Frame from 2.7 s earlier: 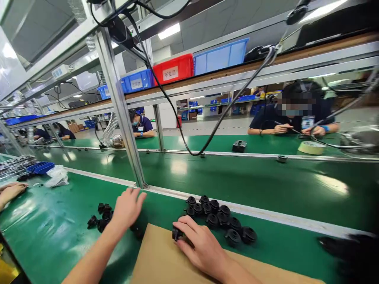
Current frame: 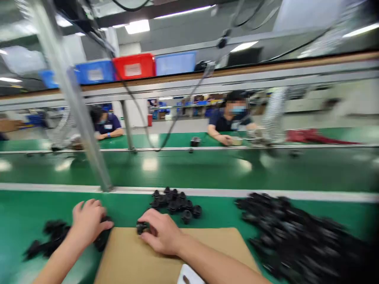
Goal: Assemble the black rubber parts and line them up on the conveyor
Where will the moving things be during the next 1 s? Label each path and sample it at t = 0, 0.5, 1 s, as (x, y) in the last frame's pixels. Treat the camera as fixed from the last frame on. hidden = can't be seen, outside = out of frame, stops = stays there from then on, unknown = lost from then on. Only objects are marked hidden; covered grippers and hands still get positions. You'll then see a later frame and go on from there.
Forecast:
black rubber part: (142, 228) (146, 220) (149, 212)

